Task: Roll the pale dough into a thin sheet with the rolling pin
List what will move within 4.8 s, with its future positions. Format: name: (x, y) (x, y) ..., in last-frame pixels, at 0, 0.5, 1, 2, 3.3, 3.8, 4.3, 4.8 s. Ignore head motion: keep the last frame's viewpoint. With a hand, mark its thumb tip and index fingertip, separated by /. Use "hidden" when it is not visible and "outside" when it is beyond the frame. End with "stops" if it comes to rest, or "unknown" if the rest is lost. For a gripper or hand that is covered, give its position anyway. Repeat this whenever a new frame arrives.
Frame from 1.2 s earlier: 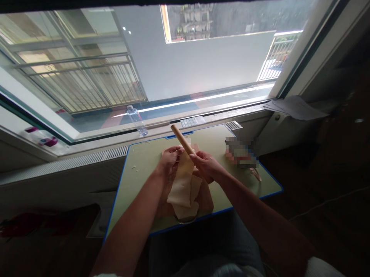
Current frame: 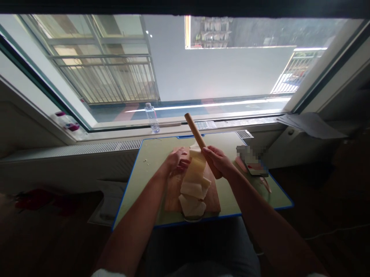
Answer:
wooden rolling pin: (202, 145) (204, 143) (201, 144) (192, 158) (195, 152) (194, 161) (194, 154) (196, 151)
left hand: (187, 147)/(189, 155) (198, 140)/(197, 137) (189, 151)/(188, 147) (194, 192)/(193, 193) (189, 139)/(185, 136) (185, 153)/(184, 147) (186, 142)/(186, 136) (187, 136)/(185, 133)
right hand: (202, 147)/(205, 155) (201, 144)/(204, 151) (199, 146)/(203, 151) (200, 162)/(201, 159) (202, 142)/(207, 139) (203, 156)/(207, 151) (203, 145)/(206, 140) (203, 138)/(207, 136)

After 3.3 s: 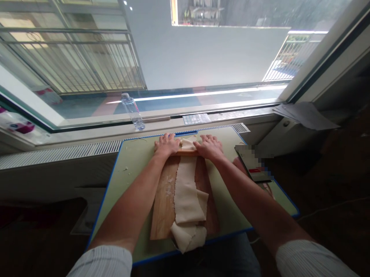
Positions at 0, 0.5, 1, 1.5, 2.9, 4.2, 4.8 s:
wooden rolling pin: (187, 153) (186, 165) (186, 156) (188, 152) (188, 154) (187, 162) (187, 174)
left hand: (179, 138)/(174, 135) (174, 158)/(174, 149) (175, 143)/(176, 135) (177, 134)/(175, 130) (179, 141)/(178, 133) (176, 152)/(175, 148) (176, 163)/(176, 155)
right hand: (195, 141)/(200, 136) (196, 161)/(201, 153) (196, 146)/(199, 139) (195, 137)/(201, 133) (198, 143)/(202, 138) (200, 156)/(201, 153) (198, 162)/(198, 159)

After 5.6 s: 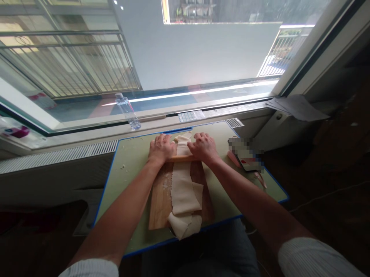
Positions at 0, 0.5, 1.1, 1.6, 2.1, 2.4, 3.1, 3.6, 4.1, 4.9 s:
wooden rolling pin: (182, 159) (182, 168) (181, 161) (181, 152) (181, 156) (181, 160) (182, 149) (183, 148) (182, 154) (181, 148)
left hand: (173, 142)/(171, 136) (172, 157)/(170, 150) (170, 149)/(167, 144) (173, 137)/(169, 133) (173, 144)/(170, 139) (171, 161)/(170, 150) (174, 139)/(171, 134) (175, 137)/(172, 132) (173, 150)/(171, 144) (175, 137)/(171, 132)
right hand: (190, 142)/(194, 139) (188, 159)/(194, 154) (187, 152)/(194, 148) (184, 140)/(192, 136) (187, 148)/(193, 145) (188, 158)/(195, 149) (187, 139)/(194, 136) (187, 136)/(194, 132) (188, 149)/(195, 145) (184, 136)/(192, 133)

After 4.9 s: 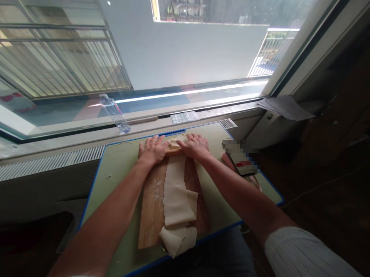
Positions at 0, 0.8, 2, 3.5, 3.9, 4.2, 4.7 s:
wooden rolling pin: (174, 152) (175, 156) (175, 150) (175, 161) (175, 154) (174, 153) (176, 162)
left hand: (168, 141)/(163, 136) (168, 149)/(164, 143) (170, 137)/(165, 132) (166, 153)/(162, 142) (169, 143)/(165, 135) (170, 141)/(165, 134) (169, 156)/(166, 149)
right hand: (177, 140)/(186, 136) (181, 147)/(188, 143) (176, 137)/(187, 133) (178, 150)/(185, 140) (175, 141)/(185, 134) (177, 139)/(186, 133) (181, 153)/(189, 143)

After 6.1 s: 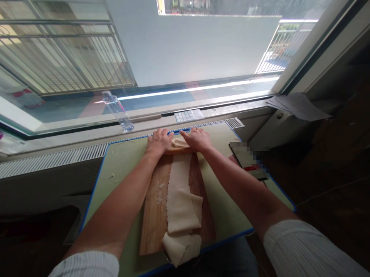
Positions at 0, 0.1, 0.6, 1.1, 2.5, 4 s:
wooden rolling pin: (179, 151) (179, 151) (180, 158) (182, 183) (179, 167) (178, 165)
left hand: (173, 133)/(169, 130) (173, 133)/(169, 131) (174, 148)/(170, 142) (173, 185)/(173, 178) (171, 148)/(168, 142) (173, 147)/(166, 141)
right hand: (180, 131)/(189, 131) (180, 131)/(189, 132) (184, 147)/(192, 139) (191, 178)/(191, 174) (183, 147)/(191, 140) (181, 145)/(190, 139)

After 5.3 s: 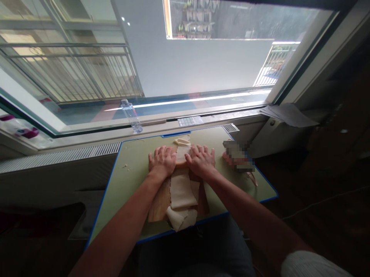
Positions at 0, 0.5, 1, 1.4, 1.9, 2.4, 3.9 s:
wooden rolling pin: (182, 165) (181, 157) (181, 157) (182, 163) (182, 161) (180, 154) (181, 155)
left hand: (174, 153)/(171, 148) (171, 141)/(169, 139) (172, 140)/(170, 140) (173, 152)/(172, 151) (176, 157)/(173, 151) (177, 143)/(174, 140) (176, 147)/(174, 144)
right hand: (187, 155)/(192, 146) (185, 141)/(191, 137) (184, 141)/(190, 138) (184, 158)/(189, 149) (183, 157)/(190, 148) (181, 144)/(189, 138) (185, 148)/(191, 142)

